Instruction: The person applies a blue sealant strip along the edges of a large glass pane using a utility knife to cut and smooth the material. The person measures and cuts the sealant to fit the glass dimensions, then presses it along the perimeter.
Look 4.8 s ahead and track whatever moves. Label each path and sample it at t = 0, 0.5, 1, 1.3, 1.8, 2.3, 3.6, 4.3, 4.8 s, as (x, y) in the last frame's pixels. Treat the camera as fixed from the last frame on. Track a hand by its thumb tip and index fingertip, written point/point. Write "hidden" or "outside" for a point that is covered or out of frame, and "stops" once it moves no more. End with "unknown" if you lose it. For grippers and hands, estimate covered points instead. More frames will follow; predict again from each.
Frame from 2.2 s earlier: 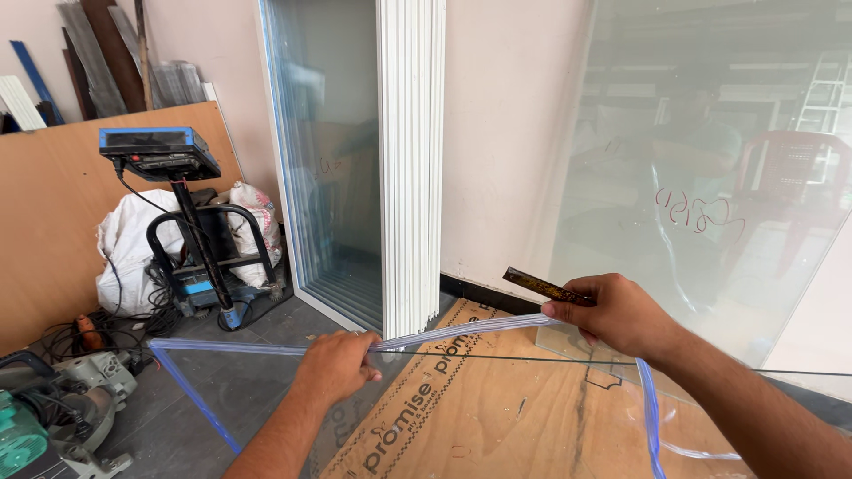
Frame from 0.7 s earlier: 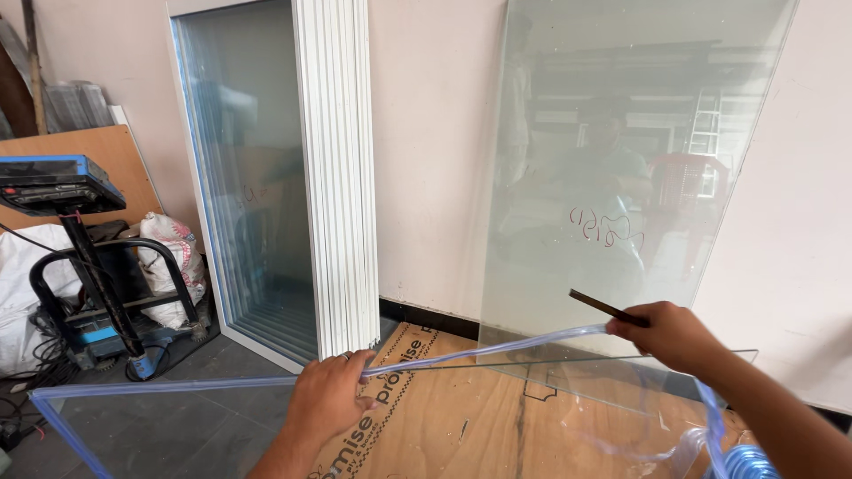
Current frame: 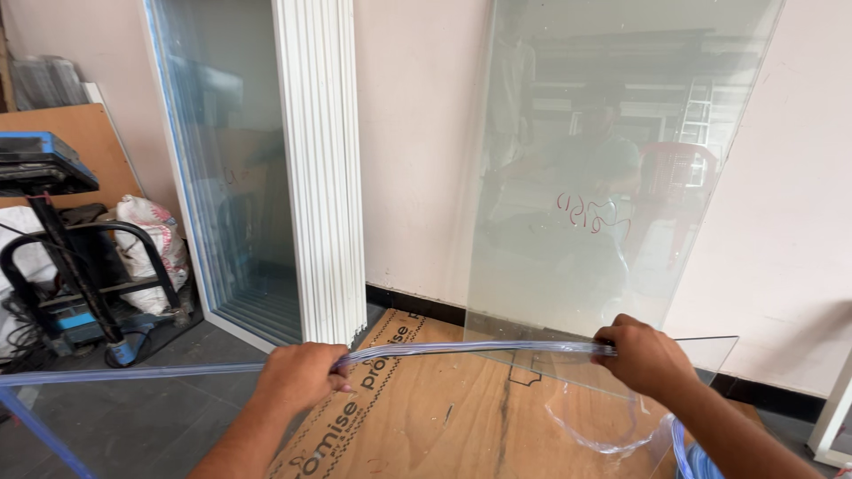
translucent blue sealant strip: (459, 347) (442, 352) (434, 352) (535, 357) (387, 354) (387, 361) (389, 357) (398, 354) (400, 357)
dark flat knife blade: (602, 347) (571, 352) (558, 359) (554, 359) (546, 360) (542, 359) (547, 360) (547, 359) (544, 322)
left hand: (355, 391)/(341, 381) (320, 386)/(307, 378) (374, 359)/(352, 303) (321, 383)/(287, 321) (197, 403)/(211, 374) (218, 400)/(207, 389) (221, 395)/(206, 383) (328, 393)/(325, 339) (331, 396)/(317, 370)
right hand: (594, 362)/(601, 352) (565, 367)/(575, 363) (553, 371)/(563, 362) (570, 363)/(576, 358) (544, 368)/(548, 361) (538, 377)/(548, 368) (541, 373)/(547, 361) (547, 370)/(555, 359) (545, 359)/(551, 346)

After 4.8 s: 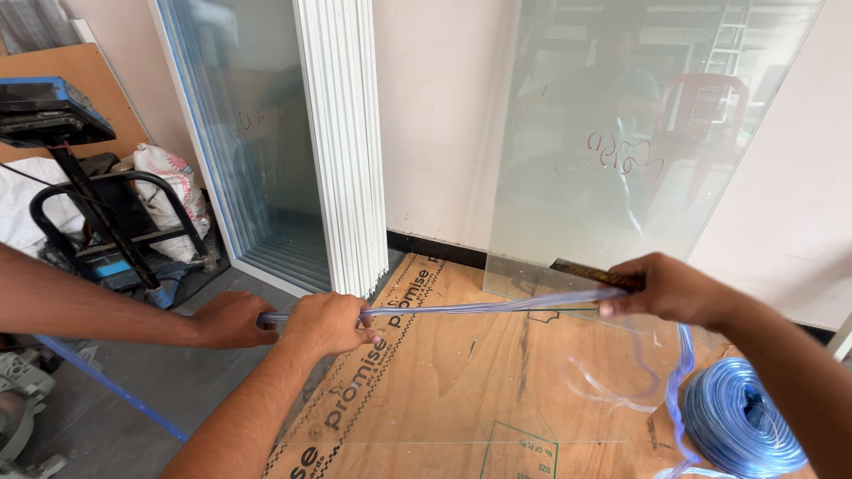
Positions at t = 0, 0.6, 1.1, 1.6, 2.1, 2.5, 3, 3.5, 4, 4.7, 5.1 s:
translucent blue sealant strip: (446, 309) (463, 292) (466, 303) (479, 316) (490, 305) (483, 310) (486, 310) (499, 309) (499, 293) (526, 301) (532, 293)
dark flat knife blade: (594, 274) (592, 234) (579, 258) (599, 315) (610, 252) (618, 312) (610, 323) (607, 278) (600, 265) (616, 277) (605, 271)
left hand: (379, 345)/(361, 321) (412, 337)/(397, 303) (432, 335)/(425, 274) (426, 332)/(418, 297) (449, 352)/(438, 310) (437, 349)/(429, 320) (422, 346)/(410, 333) (448, 343)/(439, 301) (459, 341)/(444, 293) (489, 349)/(479, 297) (496, 334)/(489, 289)
right hand: (595, 310)/(598, 297) (588, 259)/(595, 272) (576, 277)/(583, 287) (622, 326)/(629, 346) (628, 266)/(636, 269) (620, 336)/(634, 323) (620, 341)/(633, 335) (617, 318)/(624, 300) (611, 280)/(626, 278) (636, 294)/(648, 307) (614, 284)/(629, 294)

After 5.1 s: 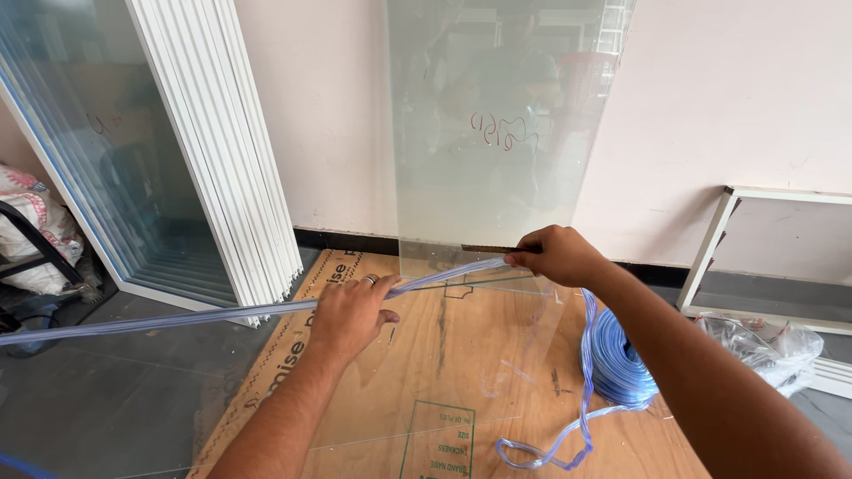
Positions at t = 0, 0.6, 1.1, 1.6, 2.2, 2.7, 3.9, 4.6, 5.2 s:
translucent blue sealant strip: (433, 278) (448, 286) (461, 271) (486, 287) (483, 278) (510, 286) (533, 278) (537, 273) (557, 277)
dark flat knife blade: (497, 249) (514, 262) (544, 233) (560, 241) (556, 228) (574, 241) (570, 252) (568, 250) (577, 262)
left hand: (402, 322)/(392, 279) (419, 314)/(417, 269) (442, 316)/(424, 279) (453, 322)/(450, 274) (453, 322)/(443, 286) (491, 323)/(489, 266) (517, 309)/(513, 268) (521, 307)/(497, 296) (539, 310)/(539, 264)
right hand: (504, 260)/(520, 267) (529, 272)/(538, 288) (560, 243)/(563, 239) (580, 257)/(575, 268) (603, 232)/(588, 236) (597, 260)/(590, 258) (592, 265)/(590, 259) (589, 261)/(589, 260) (589, 272)/(587, 269)

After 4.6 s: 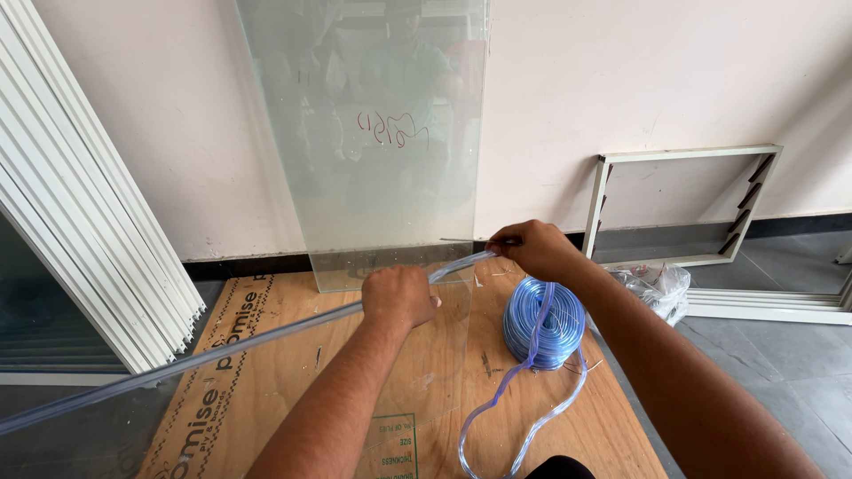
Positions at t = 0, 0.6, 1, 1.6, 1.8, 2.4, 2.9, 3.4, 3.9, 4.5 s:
translucent blue sealant strip: (446, 270) (465, 271) (464, 280) (459, 277) (461, 275) (468, 271) (451, 279) (454, 277) (465, 270) (460, 275)
dark flat knife blade: (473, 241) (483, 252) (473, 259) (460, 256) (478, 262) (478, 258) (460, 284) (466, 277) (470, 257) (474, 236)
left hand: (435, 309)/(410, 301) (453, 308)/(446, 261) (454, 313)/(430, 301) (450, 305)/(437, 270) (449, 302)/(439, 273) (455, 277)/(450, 268) (451, 288)/(443, 270) (461, 278)/(446, 271) stops
right hand: (494, 250)/(494, 247) (495, 261)/(493, 257) (490, 267)/(487, 261) (475, 274)/(472, 258) (478, 274)/(475, 263) (492, 260)/(482, 245) (476, 295)/(462, 268) (483, 286)/(472, 259) (489, 269)/(485, 256) (469, 269)/(470, 271)

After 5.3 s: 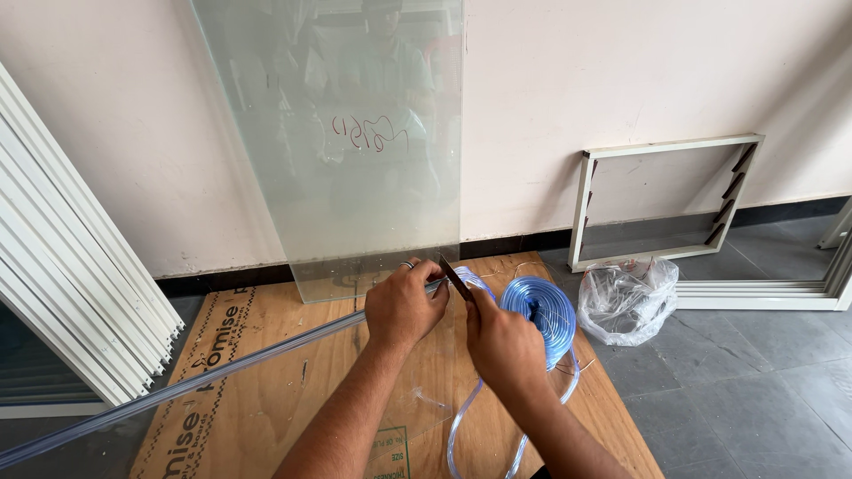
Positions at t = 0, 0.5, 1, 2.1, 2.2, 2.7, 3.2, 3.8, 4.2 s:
dark flat knife blade: (457, 282) (450, 278) (451, 284) (455, 281) (471, 271) (442, 252) (431, 256) (455, 232) (452, 279)
right hand: (469, 303)/(474, 300) (465, 309)/(470, 304) (466, 304)/(470, 300) (468, 301)/(476, 300) (476, 300)/(489, 300) (467, 266)/(466, 260) (459, 287)/(454, 264) (474, 260)/(480, 240) (468, 309)/(471, 293)

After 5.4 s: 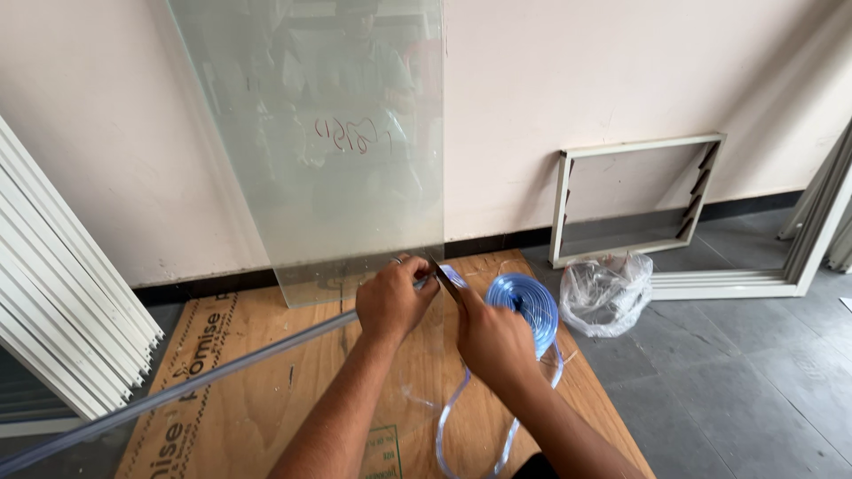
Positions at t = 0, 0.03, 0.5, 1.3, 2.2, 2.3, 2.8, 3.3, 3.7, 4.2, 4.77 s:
dark flat knife blade: (446, 281) (442, 274) (431, 259) (439, 263) (436, 261) (435, 259) (445, 260) (442, 252) (446, 239) (438, 269) (454, 235)
right hand: (461, 302)/(461, 291) (458, 298)/(459, 288) (451, 286)/(452, 280) (449, 269)/(445, 269) (446, 269)/(444, 271) (442, 266)/(440, 269) (457, 260)/(453, 257) (439, 279)/(445, 280) (456, 263)/(458, 251) (448, 285)/(446, 276) (465, 257)/(462, 250)

